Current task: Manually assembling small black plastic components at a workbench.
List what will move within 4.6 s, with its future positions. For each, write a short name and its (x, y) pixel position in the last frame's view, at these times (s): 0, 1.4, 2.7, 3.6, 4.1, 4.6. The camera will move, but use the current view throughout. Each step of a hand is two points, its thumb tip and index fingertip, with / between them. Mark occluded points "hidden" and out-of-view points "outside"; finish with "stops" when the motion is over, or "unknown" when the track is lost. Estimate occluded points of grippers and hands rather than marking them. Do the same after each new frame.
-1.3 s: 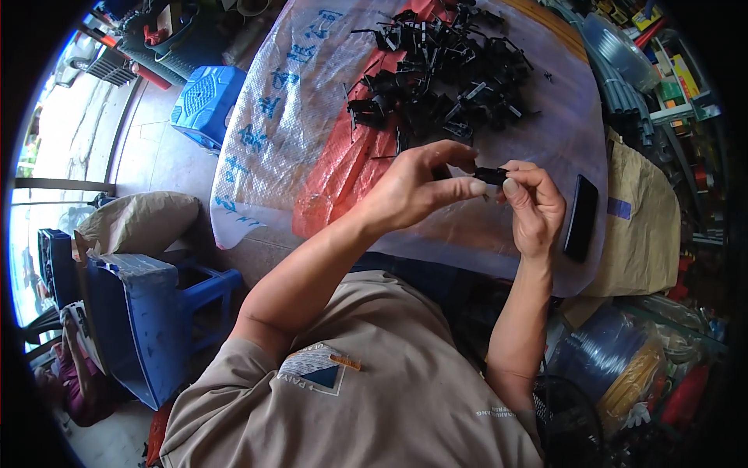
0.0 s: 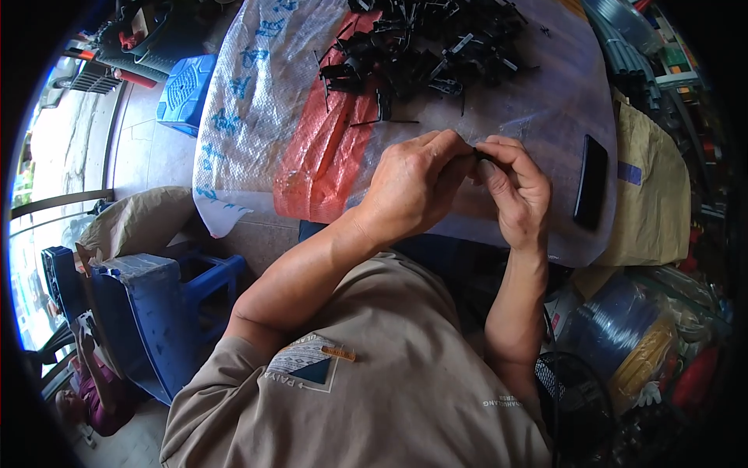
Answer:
small black plastic component: (477, 156) (433, 170) hidden hidden hidden hidden
small black plastic component: hidden hidden (483, 147) (479, 152) (458, 170) (415, 162)
left hand: (464, 164)/(467, 155) (441, 189)/(439, 163) (482, 181)/(479, 138) (472, 163)/(468, 160) (456, 185)/(458, 155) (418, 180)/(423, 147)
right hand: (485, 166)/(479, 148) (451, 182)/(449, 173) (516, 144)/(505, 130) (490, 163)/(485, 147) (471, 177)/(466, 176) (431, 171)/(427, 166)

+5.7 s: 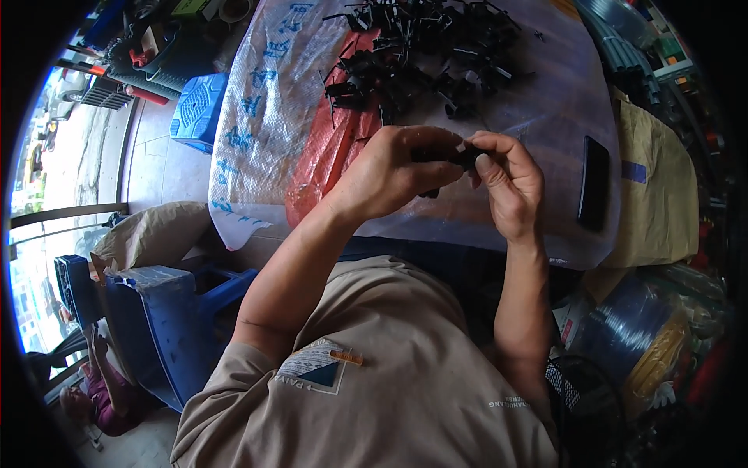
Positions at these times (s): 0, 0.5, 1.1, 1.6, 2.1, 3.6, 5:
small black plastic component: (463, 157) (458, 161) (466, 143) (472, 171) (454, 178) hidden hidden
small black plastic component: hidden hidden hidden hidden hidden (467, 118) (473, 174)
left hand: (458, 173)/(461, 153) (459, 172)/(462, 160) (452, 156)/(457, 148) (456, 180)/(462, 173) (461, 197)/(455, 175) (471, 148)/(461, 102) (464, 190)/(470, 168)
right hand: (480, 158)/(474, 142) (481, 166)/(474, 153) (486, 174)/(489, 145) (481, 177)/(482, 169) (471, 187)/(471, 185) (490, 143)/(491, 133) (482, 183)/(481, 181)

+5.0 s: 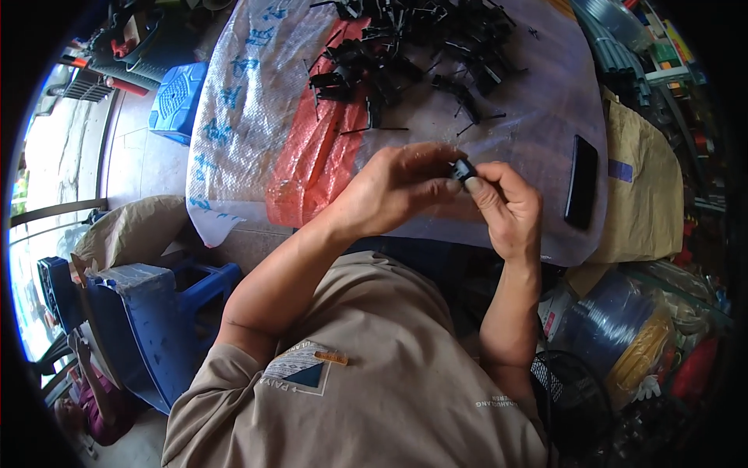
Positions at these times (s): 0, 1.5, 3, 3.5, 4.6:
small black plastic component: (463, 171) (459, 162) (422, 141) (424, 166) hidden
black plastic component with thin prongs: (374, 112) (374, 112) (374, 112) (374, 112) (411, 144)
left hand: (454, 187)/(460, 164) (457, 174)/(465, 158) (405, 141)/(420, 124) (422, 187)/(428, 154) (399, 150)/(404, 135)
right hand: (472, 180)/(471, 178) (479, 168)/(477, 155) (440, 191)/(441, 176) (439, 178)/(436, 175) (423, 150)/(428, 142)

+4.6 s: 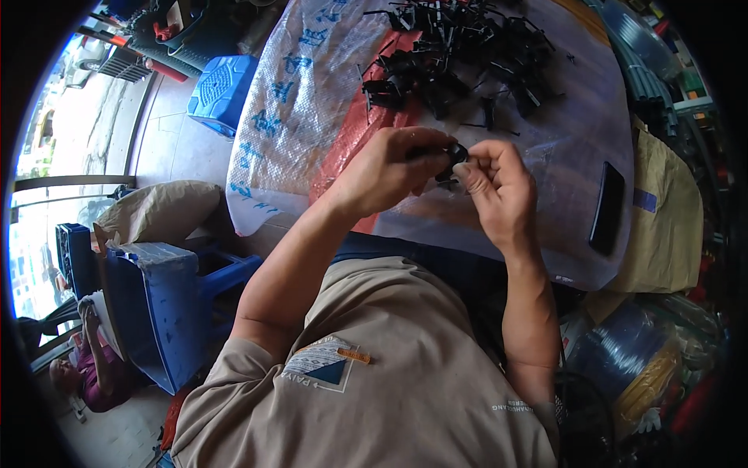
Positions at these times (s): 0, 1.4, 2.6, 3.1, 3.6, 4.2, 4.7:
black plastic component with thin prongs: (453, 156) (470, 178) hidden hidden hidden hidden hidden
black plastic component with thin prongs: (487, 112) (487, 112) (487, 112) (479, 163) (483, 167) (474, 177) (467, 151)
left hand: (443, 161)/(447, 147) (469, 157)/(471, 176) (436, 127)/(441, 130) (490, 182)/(492, 159) (490, 178)/(489, 167) (476, 181)/(477, 172) (452, 146)/(461, 135)
right hand: (464, 163)/(469, 156) (493, 172)/(490, 164) (506, 144)/(507, 143) (497, 167)/(496, 153) (503, 169)/(500, 156) (496, 176)/(491, 164) (481, 195)/(481, 184)

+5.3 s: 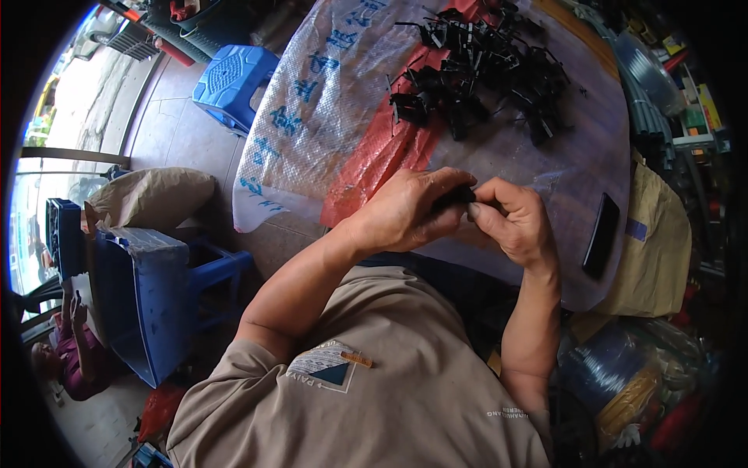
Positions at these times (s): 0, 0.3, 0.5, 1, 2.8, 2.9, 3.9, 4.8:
black plastic component with thin prongs: (458, 195) (423, 162) (417, 161) (421, 168) hidden hidden hidden hidden
small black plastic component: hidden hidden hidden hidden (519, 175) (518, 177) (493, 200) (229, 96)
left hand: (456, 214)/(471, 179) (432, 177)/(438, 151) (420, 176)/(434, 143) (422, 178)/(430, 147) (512, 183)/(515, 166) (513, 184)/(515, 167) (495, 217)/(493, 201) (212, 60)/(227, 58)
right hand: (474, 204)/(473, 206) (444, 171)/(443, 174) (435, 171)/(432, 172) (436, 175)/(436, 177) (535, 184)/(527, 169) (535, 185)/(526, 169) (510, 212)/(503, 205) (518, 146)/(521, 147)

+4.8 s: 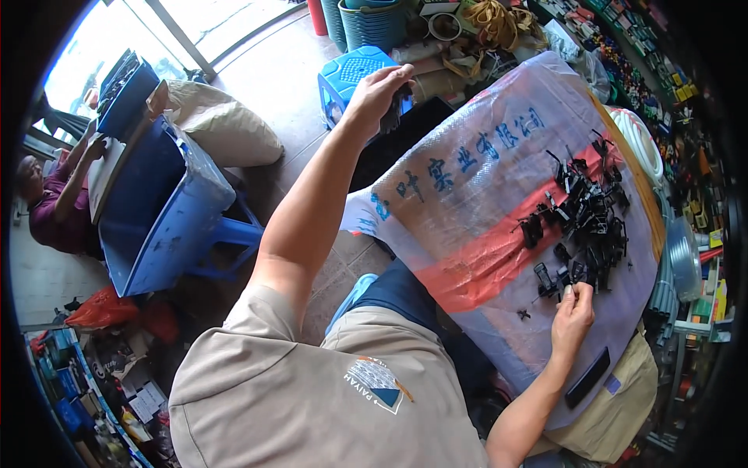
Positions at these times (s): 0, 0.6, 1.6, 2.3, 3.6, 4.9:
small black plastic component: hidden (578, 290) (548, 326) (555, 327) hidden hidden
black plastic component with thin prongs: hidden hidden (556, 290) (556, 290) (567, 314) (564, 318)
left hand: (409, 68)/(412, 73) (574, 296)/(576, 278) (539, 338)/(560, 318) (555, 327)/(555, 319) (559, 320)/(562, 303) (561, 305)/(555, 308)
right hand: (572, 288)/(573, 289) (563, 314)/(568, 307) (549, 337)/(549, 339) (563, 329)/(562, 324) (562, 330)/(561, 325) (556, 332)/(566, 323)

